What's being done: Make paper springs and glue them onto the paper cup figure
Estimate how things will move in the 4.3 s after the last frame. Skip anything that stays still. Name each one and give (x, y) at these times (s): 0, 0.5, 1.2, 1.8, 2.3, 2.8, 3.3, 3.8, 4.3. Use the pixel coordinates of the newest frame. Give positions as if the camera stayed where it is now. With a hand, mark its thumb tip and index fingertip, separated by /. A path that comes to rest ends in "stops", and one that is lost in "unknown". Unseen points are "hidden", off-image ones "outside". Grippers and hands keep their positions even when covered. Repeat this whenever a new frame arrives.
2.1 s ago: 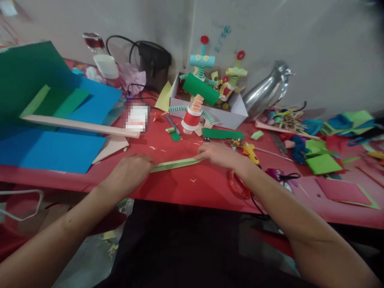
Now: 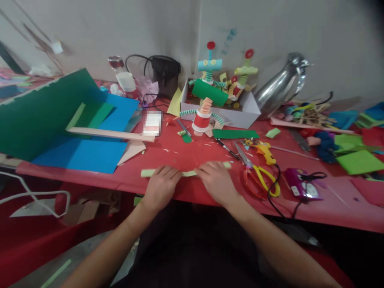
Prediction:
long light green folded paper strip: (187, 173) (185, 176) (192, 164) (173, 169) (172, 169) (172, 168) (171, 168) (174, 167) (174, 165)
yellow hot glue gun: (264, 150) (264, 150) (264, 150) (264, 150) (264, 150) (264, 150) (264, 150) (264, 148) (270, 141)
left hand: (175, 177)/(182, 174) (170, 191)/(175, 175) (182, 184)/(173, 168) (175, 167)/(186, 161) (181, 168)/(187, 166) (178, 170)/(185, 163) (195, 189)/(194, 173) (149, 172)/(150, 161) (142, 171)/(145, 169)
right hand: (200, 174)/(195, 171) (201, 193)/(198, 176) (200, 176)/(199, 182) (213, 168)/(209, 159) (205, 169)/(203, 164) (210, 166)/(204, 160) (260, 168)/(257, 164) (262, 154)/(270, 153) (268, 147)/(269, 145)

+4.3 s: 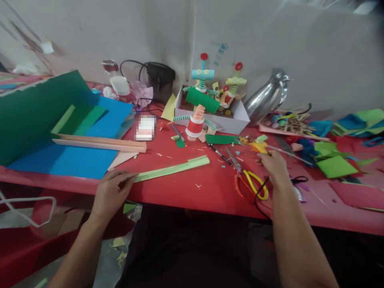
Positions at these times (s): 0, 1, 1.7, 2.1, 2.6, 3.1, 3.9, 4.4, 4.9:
yellow hot glue gun: (259, 147) (231, 162) (222, 161) (215, 162) (233, 152) (253, 154) (253, 154) (252, 153) (229, 155)
left hand: (134, 177)/(137, 174) (186, 163)/(187, 162) (187, 162)/(185, 164) (186, 163)/(186, 163) (185, 164)/(187, 162) (179, 170)/(190, 168) (171, 173)/(180, 171) (173, 171)/(176, 164) (173, 170)/(176, 161)
right hand: (258, 153)/(258, 151) (226, 168)/(227, 171) (219, 166)/(219, 167) (214, 167)/(216, 163) (229, 158)/(230, 159) (228, 159)/(225, 161) (208, 164)/(206, 167) (250, 160)/(253, 158) (227, 162)/(226, 162)

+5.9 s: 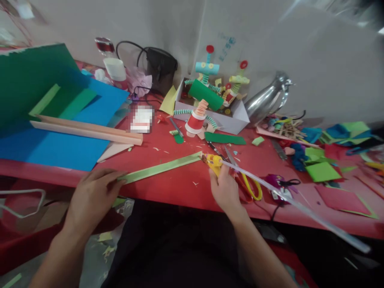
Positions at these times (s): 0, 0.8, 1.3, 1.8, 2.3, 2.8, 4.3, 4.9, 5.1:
long light green folded paper strip: (158, 170) (161, 170) (162, 169) (163, 168) (162, 168) (166, 164) stops
yellow hot glue gun: (214, 162) (146, 184) (192, 168) (242, 154) (255, 155) (257, 160) stops
left hand: (126, 177)/(129, 172) (115, 181)/(122, 177) (113, 181)/(121, 178) (109, 179)/(117, 172) (179, 168)/(179, 156) (175, 172)/(183, 167) (168, 175)/(165, 162) (183, 182)/(186, 167) (183, 176)/(185, 166)
right hand: (211, 171)/(216, 166) (147, 196)/(152, 188) (189, 178)/(193, 171) (236, 160)/(240, 159) (249, 155)/(248, 153) (200, 174)/(189, 167) (186, 179)/(185, 171) (207, 177)/(203, 170) (215, 169)/(209, 167)

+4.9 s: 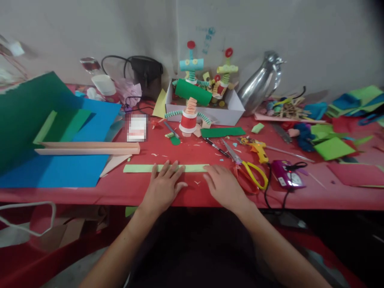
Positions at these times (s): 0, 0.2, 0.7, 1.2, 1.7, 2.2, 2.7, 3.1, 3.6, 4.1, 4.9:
long light green folded paper strip: (166, 168) (167, 168) (165, 174) (161, 176) (183, 173) (198, 166) (195, 169) (193, 172) (191, 171) (177, 180) (173, 174)
left hand: (184, 183)/(185, 167) (184, 178)/(185, 167) (189, 171)/(190, 174) (185, 167)/(186, 172) (194, 174)/(193, 176) (178, 196)/(178, 199) (178, 200)/(182, 195) (174, 201)/(177, 199) (176, 196)/(175, 204) (159, 200)/(156, 205) (172, 187)/(173, 172)
right hand: (207, 174)/(202, 168) (214, 165)/(208, 164) (211, 166)/(209, 170) (199, 163)/(198, 161) (201, 150)/(201, 150) (217, 140)/(217, 142) (196, 164)/(194, 166) (194, 167)/(196, 174) (187, 172)/(187, 172) (219, 150)/(219, 152) (189, 180)/(182, 171)

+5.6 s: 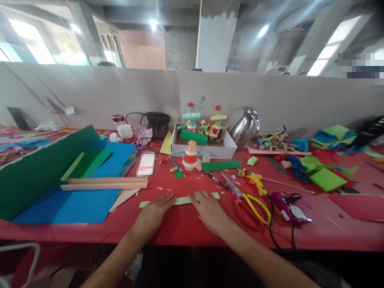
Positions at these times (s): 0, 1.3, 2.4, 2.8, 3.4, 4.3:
long light green folded paper strip: (181, 201) (185, 201) (185, 182) stops
long peach folded paper strip: (105, 184) (105, 184) (162, 205) (172, 213) (170, 216) (170, 215)
left hand: (166, 205)/(178, 197) (170, 210)/(173, 204) (180, 211)/(186, 209) (185, 217)/(188, 212) (173, 223)/(177, 218) (176, 213)/(189, 205)
right hand: (196, 204)/(188, 196) (194, 208)/(186, 204) (197, 207)/(196, 203) (207, 211)/(205, 211) (207, 209)/(202, 213) (210, 204)/(206, 204)

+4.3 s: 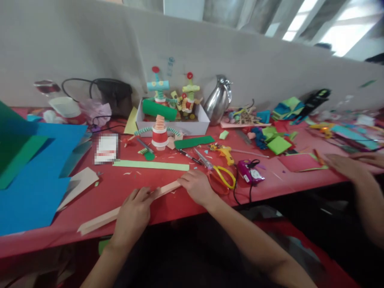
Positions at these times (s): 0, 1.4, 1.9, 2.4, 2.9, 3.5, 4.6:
yellow hot glue gun: (224, 152) (212, 178) (196, 179) (194, 181) (190, 184) (205, 177) (217, 157)
right hand: (182, 184)/(178, 185) (206, 186)/(204, 187) (192, 186)/(195, 183) (191, 189)/(193, 185) (186, 192)/(187, 187) (199, 182)/(201, 190) (189, 192)/(176, 189)

